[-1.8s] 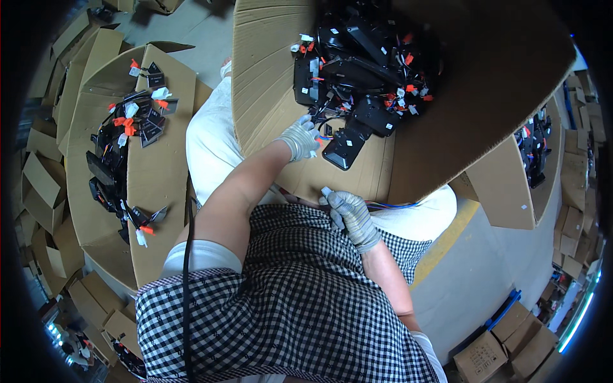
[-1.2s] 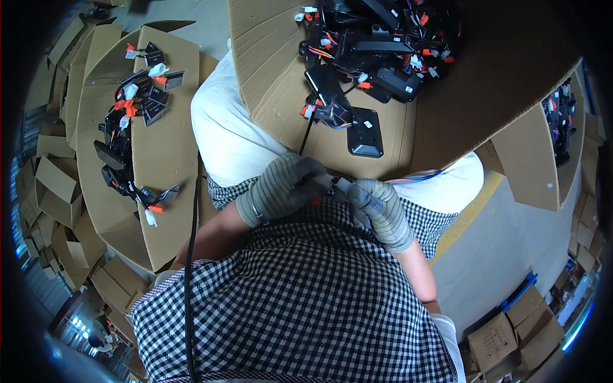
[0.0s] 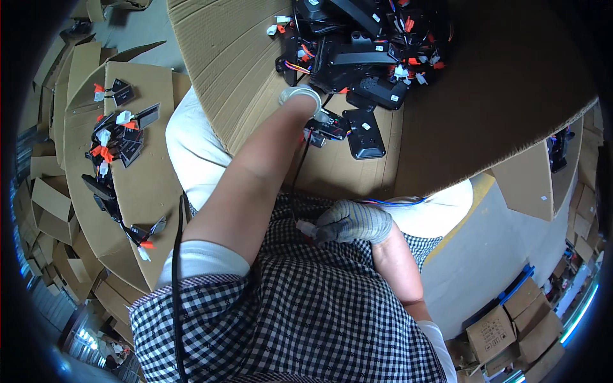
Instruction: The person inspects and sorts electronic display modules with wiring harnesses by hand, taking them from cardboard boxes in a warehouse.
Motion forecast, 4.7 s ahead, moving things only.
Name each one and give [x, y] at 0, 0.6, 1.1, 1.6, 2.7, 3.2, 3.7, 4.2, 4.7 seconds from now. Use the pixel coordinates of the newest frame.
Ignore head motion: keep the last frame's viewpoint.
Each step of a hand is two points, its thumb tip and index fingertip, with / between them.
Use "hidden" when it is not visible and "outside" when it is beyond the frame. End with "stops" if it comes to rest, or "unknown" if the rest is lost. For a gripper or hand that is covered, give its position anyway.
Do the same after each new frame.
test cable with multicolored wires and white plugs: [378, 202] [380, 202] [381, 191] [377, 184] [385, 191] [389, 191] [392, 208] [378, 201] [379, 203]
black display module with wiring harness: [329, 124] [354, 122] [204, 123] hidden hidden hidden hidden hidden hidden
black display module with wiring harness: hidden hidden hidden hidden [316, 151] [291, 96] [305, 124] [300, 113] [307, 104]
left hand: [325, 118]/[304, 95] [341, 129]/[338, 121] [176, 162]/[179, 133] [141, 170]/[141, 152] [163, 168]/[184, 173] [210, 200]/[207, 155] [306, 207]/[309, 186] [313, 230]/[317, 218] [291, 101]/[291, 99]
right hand: [320, 238]/[323, 244] [317, 227]/[312, 230] [317, 200]/[316, 212] [319, 180]/[326, 193] [340, 199]/[336, 196] [338, 196]/[336, 193] [351, 217]/[338, 223] [331, 238]/[329, 235] [339, 246]/[334, 244]

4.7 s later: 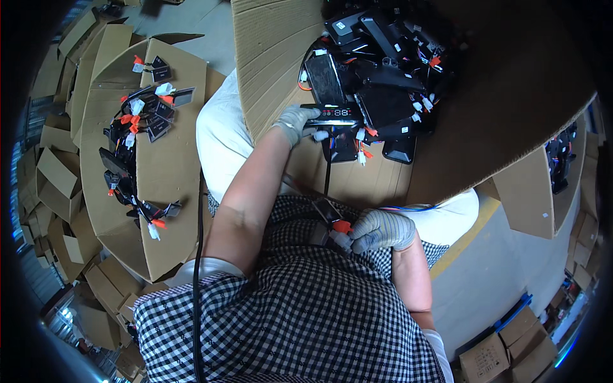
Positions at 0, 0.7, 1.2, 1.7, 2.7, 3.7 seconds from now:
test cable with multicolored wires and white plugs: [395, 208] [409, 188] [408, 188] [408, 193] [411, 204] [400, 206]
black display module with wiring harness: [331, 115] [47, 225] hidden hidden hidden hidden
black display module with wiring harness: hidden [384, 107] [376, 111] [377, 89] [324, 118] [316, 114]
left hand: [318, 110]/[317, 108] [60, 230]/[55, 214] [349, 151]/[355, 138] [346, 121]/[345, 110] [333, 211]/[343, 188] [333, 211]/[337, 192]
right hand: [354, 246]/[348, 245] [360, 176]/[359, 178] [357, 181]/[355, 180] [362, 196]/[353, 178] [373, 208]/[363, 209] [350, 203]/[344, 211]

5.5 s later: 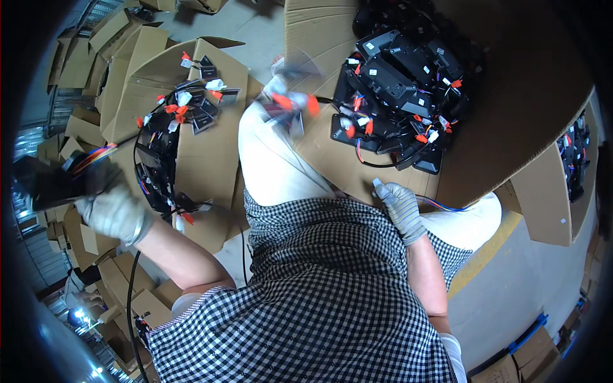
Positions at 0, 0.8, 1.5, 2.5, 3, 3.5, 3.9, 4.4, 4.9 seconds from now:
test cable with multicolored wires and white plugs: [429, 201] [435, 199] [434, 193] [371, 201] [382, 202] [390, 202] [390, 197] [374, 171] [368, 179]
black display module with wiring harness: [56, 180] [113, 154] hidden hidden hidden hidden hidden hidden hidden
black display module with wiring harness: hidden [346, 124] [346, 124] [349, 131] [352, 134] [361, 145] [337, 139] [155, 141] hidden
left hand: [85, 179]/[88, 160] [114, 189]/[118, 191] [236, 172]/[231, 156] [277, 208]/[273, 192] [276, 234]/[283, 218] [350, 125]/[336, 121] [296, 127]/[300, 107] [165, 179]/[161, 170] [218, 151]/[218, 143]
right hand: [378, 186]/[378, 198] [381, 182]/[385, 193] [388, 180]/[395, 194] [292, 203]/[287, 206] [295, 232]/[296, 232] [277, 229]/[274, 227] [290, 234]/[294, 235] [302, 209]/[306, 210] [303, 196]/[307, 197]

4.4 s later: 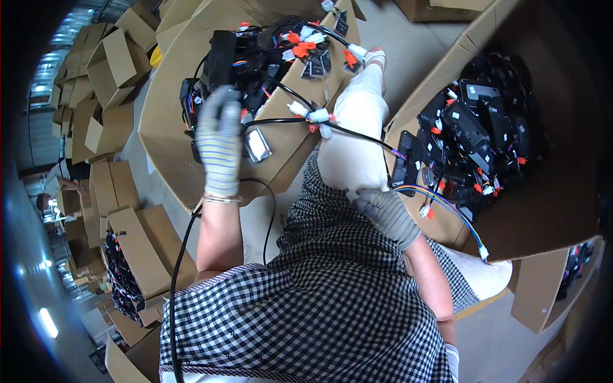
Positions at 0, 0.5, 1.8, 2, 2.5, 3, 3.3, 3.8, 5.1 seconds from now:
test cable with multicolored wires and white plugs: [439, 198] [435, 203] [417, 221] [419, 231] [417, 224] [416, 217] [417, 207] [461, 181] [465, 198]
black display module with wiring harness: [406, 163] hidden [399, 154] [406, 161] [401, 170] [368, 71] [336, 49] [198, 50] hidden
left hand: [230, 103]/[228, 91] [305, 103]/[306, 95] [317, 184]/[315, 178] [310, 198]/[312, 190] [403, 151]/[404, 148] [354, 95]/[367, 73] [322, 79]/[328, 51] [216, 40]/[226, 29] [403, 226]/[417, 213]
right hand: [357, 202]/[358, 204] [365, 190]/[363, 191] [331, 194]/[330, 195] [312, 205]/[316, 205] [301, 194]/[298, 186] [318, 204]/[310, 201] [322, 199]/[317, 195] [375, 232]/[370, 226] [437, 240]/[417, 243]

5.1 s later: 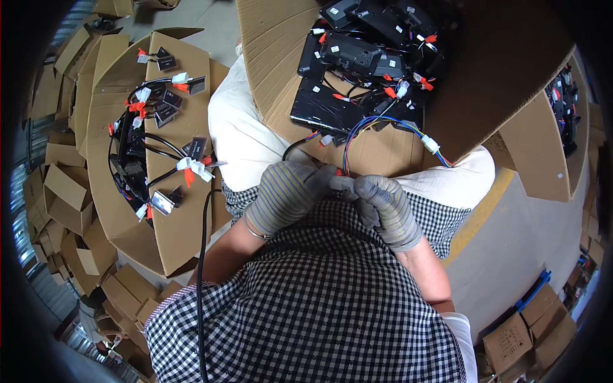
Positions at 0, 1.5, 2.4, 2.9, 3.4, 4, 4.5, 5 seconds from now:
test cable with multicolored wires and white plugs: [369, 121] [392, 120] [410, 103] [393, 128] [380, 139] [364, 146] [357, 140] [373, 124]
black display module with wiring harness: hidden hidden [336, 127] [334, 120] [334, 122] [348, 136] [261, 113] [118, 178]
left hand: [328, 184]/[333, 164] [319, 111]/[322, 102] [321, 162]/[328, 135] [330, 218]/[331, 210] [317, 123]/[310, 119] [343, 141]/[345, 132] [239, 124]/[256, 104] [159, 130]/[149, 122]
right hand: [362, 179]/[348, 193] [352, 196]/[344, 196] [378, 186]/[367, 177] [357, 217]/[362, 218] [353, 256]/[347, 257] [355, 262]/[346, 263] [339, 247]/[344, 251] [354, 208]/[357, 215]

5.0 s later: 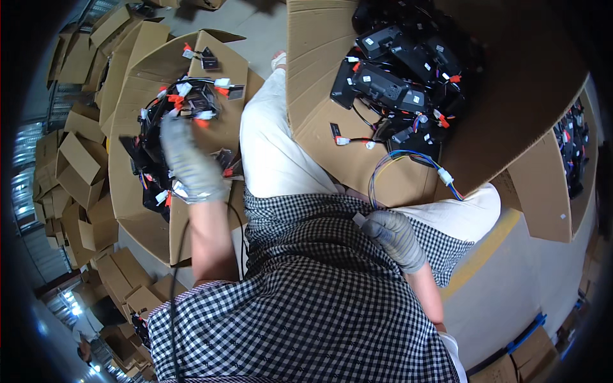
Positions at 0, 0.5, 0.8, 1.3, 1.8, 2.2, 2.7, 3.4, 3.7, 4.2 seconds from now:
test cable with multicolored wires and white plugs: [395, 153] [400, 151] [399, 150] [388, 161] [388, 172] [383, 173] [369, 183] [403, 143] [430, 138] [420, 142]
black display module with wiring harness: hidden [382, 129] [367, 171] [372, 173] [374, 171] [375, 171] [309, 124] hidden hidden hidden
left hand: [194, 126]/[185, 116] [359, 164]/[365, 157] [318, 203]/[328, 193] [348, 213]/[356, 190] [337, 214]/[351, 196] [362, 164]/[369, 160] [282, 134]/[292, 126] [377, 127]/[384, 118] [419, 131]/[415, 123] [407, 141]/[401, 135]
right hand: [369, 227]/[370, 235] [370, 230]/[370, 236] [373, 226]/[369, 231] [373, 216]/[358, 225] [364, 230]/[355, 243] [342, 258]/[350, 264] [343, 258]/[347, 267] [371, 226]/[369, 235] [377, 194]/[369, 195] [362, 195]/[356, 195]

